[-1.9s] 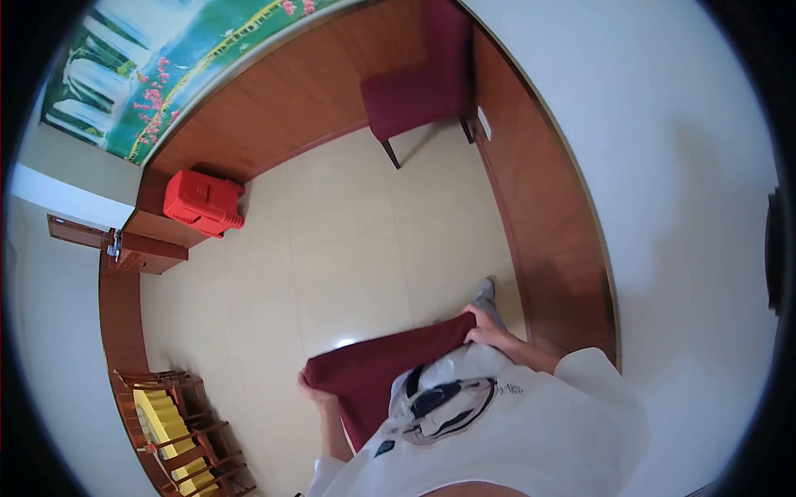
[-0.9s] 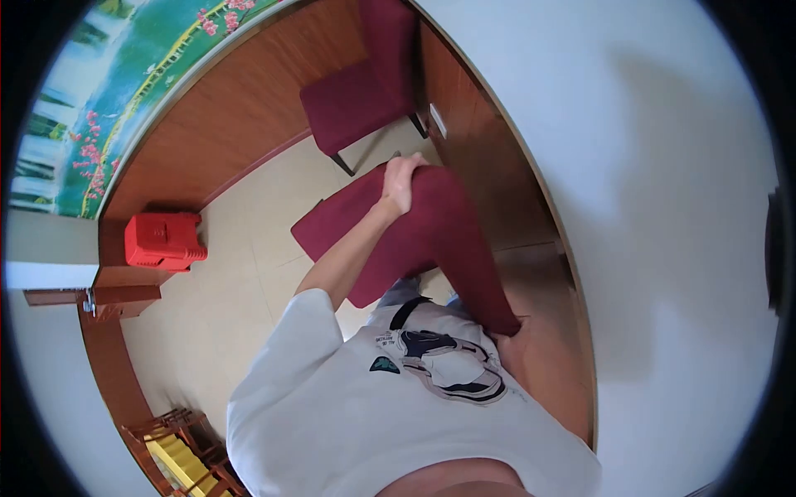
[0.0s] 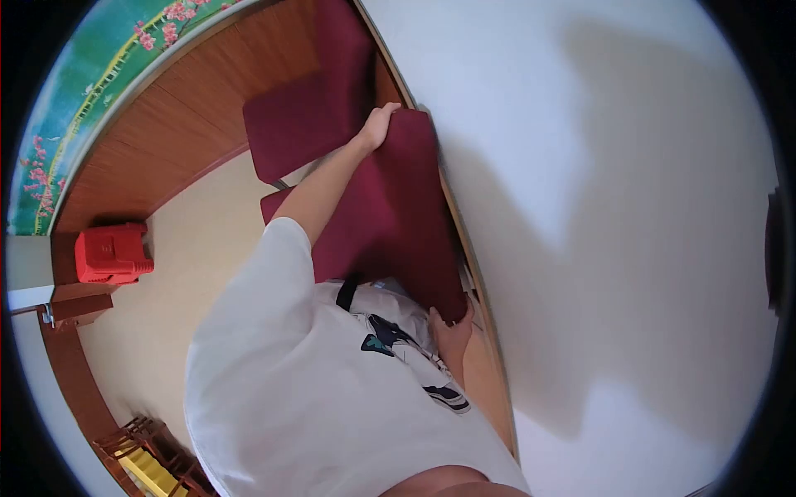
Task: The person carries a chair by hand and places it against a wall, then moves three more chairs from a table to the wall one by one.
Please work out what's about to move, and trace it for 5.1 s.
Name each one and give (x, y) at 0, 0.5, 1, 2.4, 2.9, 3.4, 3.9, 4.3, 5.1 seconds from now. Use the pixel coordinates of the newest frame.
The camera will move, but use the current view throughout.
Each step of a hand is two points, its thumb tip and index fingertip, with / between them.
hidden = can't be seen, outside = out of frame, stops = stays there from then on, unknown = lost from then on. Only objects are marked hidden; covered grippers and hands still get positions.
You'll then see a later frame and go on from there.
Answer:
maroon upholstered chair: (382, 217) (369, 190) (351, 247) stops
left hand: (395, 103)/(408, 120) (380, 74)/(369, 82) (327, 213)/(322, 223) (373, 415)/(370, 407) (420, 442)/(417, 435) outside outside outside outside
right hand: (433, 311)/(466, 295) (423, 249)/(443, 242) (407, 222)/(418, 220) (300, 449)/(295, 442) (329, 468)/(325, 462) (371, 496)/(367, 493) outside outside outside

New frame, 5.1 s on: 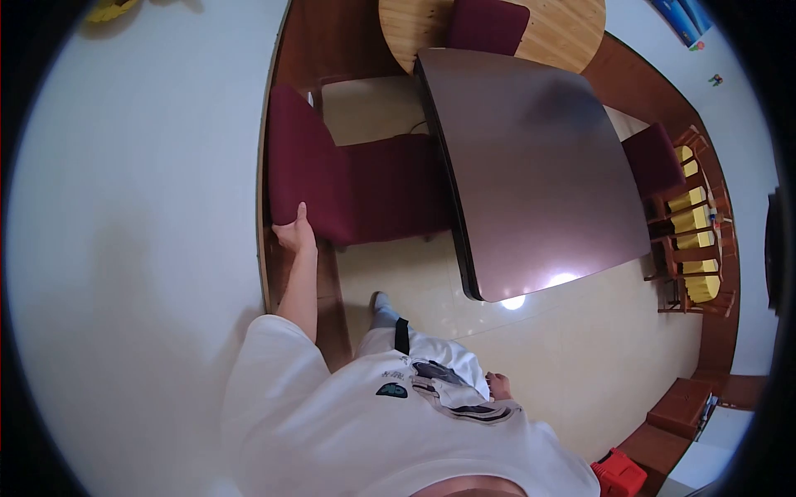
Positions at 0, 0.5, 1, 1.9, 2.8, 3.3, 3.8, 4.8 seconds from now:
maroon upholstered chair: (345, 193) (351, 226) (378, 283) (396, 405) outside outside outside outside
left hand: (303, 205)/(281, 218) (336, 310)/(309, 316) (412, 415)/(392, 419) outside outside outside outside outside
right hand: (489, 373)/(485, 378) (502, 383)/(500, 387) (546, 400)/(544, 402) (537, 455)/(536, 453) (535, 492)/(537, 489) outside outside outside

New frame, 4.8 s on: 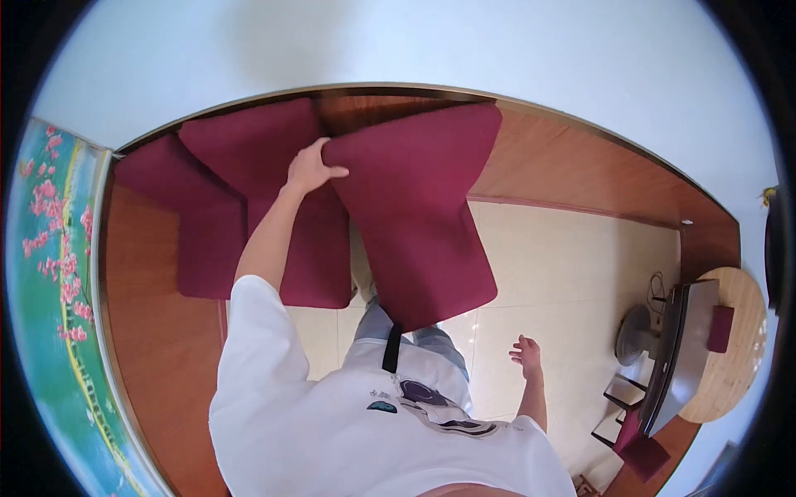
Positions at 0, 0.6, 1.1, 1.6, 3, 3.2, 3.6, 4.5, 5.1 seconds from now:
left hand: (346, 172)/(328, 145) (385, 210)/(368, 203) (355, 315)/(346, 324) (359, 256)/(348, 253) (454, 288)/(451, 279) (489, 373)/(487, 360) (535, 378)/(530, 377) (606, 447)/(604, 444) (624, 456)/(622, 455)
right hand: (521, 336)/(519, 339) (527, 386)/(524, 390) (532, 347)/(527, 349) (510, 328)/(506, 331) (440, 428)/(430, 432) (460, 437)/(451, 437) (506, 457)/(499, 455) (535, 476)/(530, 476) (604, 496)/(601, 494)

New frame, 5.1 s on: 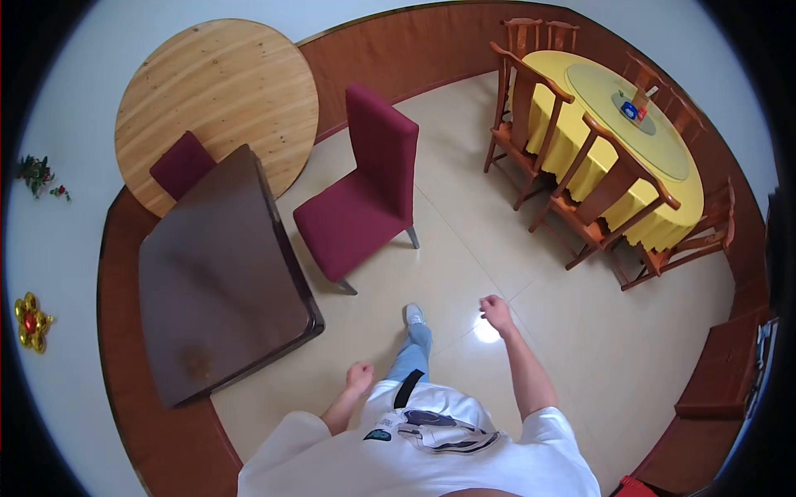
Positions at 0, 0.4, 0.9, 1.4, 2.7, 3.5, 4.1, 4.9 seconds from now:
maroon upholstered chair: (374, 199) (374, 199) (375, 198) (379, 202) (408, 257) (422, 315) (405, 396) (368, 460)
left hand: (370, 366)/(371, 367) (387, 163)/(375, 160) (413, 115)/(381, 106) (433, 138)/(407, 135) (472, 318)/(481, 310) (457, 445)/(461, 438) outside outside
right hand: (482, 303)/(482, 306) (499, 298)/(499, 306) (519, 230)/(523, 235) (509, 193)/(513, 195) (470, 189)/(444, 185) (481, 325)/(477, 324) outside outside

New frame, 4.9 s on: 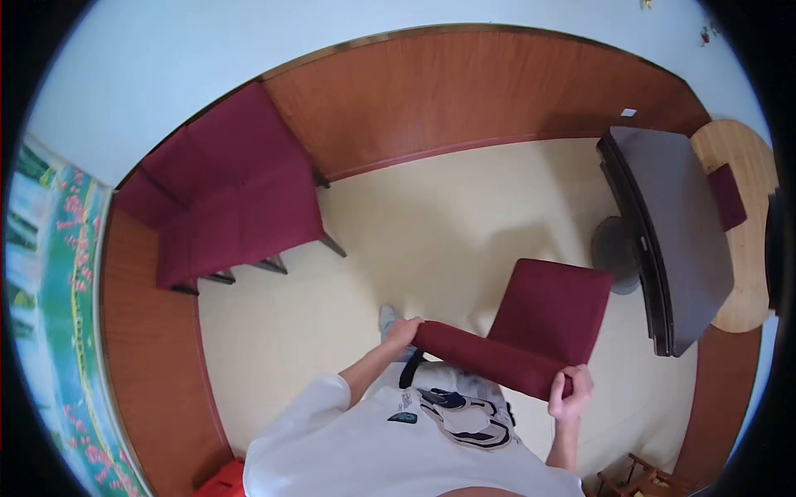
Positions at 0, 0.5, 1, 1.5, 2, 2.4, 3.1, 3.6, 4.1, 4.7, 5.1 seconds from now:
maroon upholstered chair: (529, 349) (453, 292) (444, 269) (390, 209) (359, 165) (352, 164) (368, 181) (335, 168) (324, 154) (340, 131) (335, 120)
left hand: (421, 320)/(421, 329) (354, 201)/(352, 211) (361, 159)/(357, 168) (354, 107)/(350, 112) (352, 79)/(352, 79) (295, 204)/(301, 180) (305, 156)/(280, 148) (280, 125)/(266, 119) (269, 127)/(254, 122) (283, 98)/(268, 101) (292, 212)/(286, 218)
right hand: (562, 375)/(563, 375) (452, 304)/(460, 303) (442, 287)/(451, 288) (315, 181)/(329, 177) (275, 162)/(284, 143) (272, 175)/(283, 148) (395, 176)/(399, 152) (421, 185)/(435, 178) (308, 96)/(297, 77) (324, 74)/(320, 56) (323, 65)/(321, 46)

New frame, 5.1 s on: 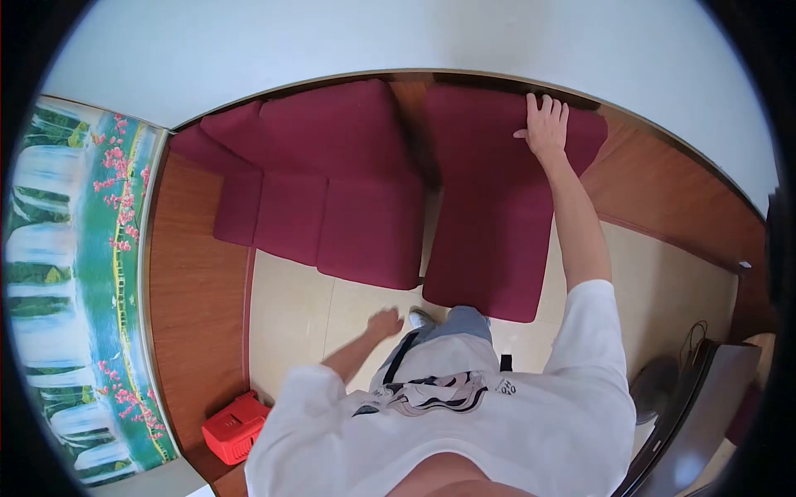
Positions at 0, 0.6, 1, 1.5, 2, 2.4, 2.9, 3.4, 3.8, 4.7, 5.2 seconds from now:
maroon upholstered chair: (495, 195) (492, 200) (498, 199) (505, 192) (509, 214) stops
left hand: (400, 319)/(392, 315) (370, 357)/(371, 361) (376, 356)/(373, 363) (416, 248)/(415, 250) (360, 354)/(362, 354) (363, 371)/(363, 366) (437, 389)/(431, 390) (548, 459)/(544, 457) (588, 495)/(588, 490) outside outside
right hand: (521, 132)/(531, 96) (513, 127)/(525, 88) (510, 121)/(526, 91) (520, 105)/(522, 91) (507, 273)/(511, 267) (475, 438)/(480, 438) (457, 483)/(453, 481) outside outside outside outside

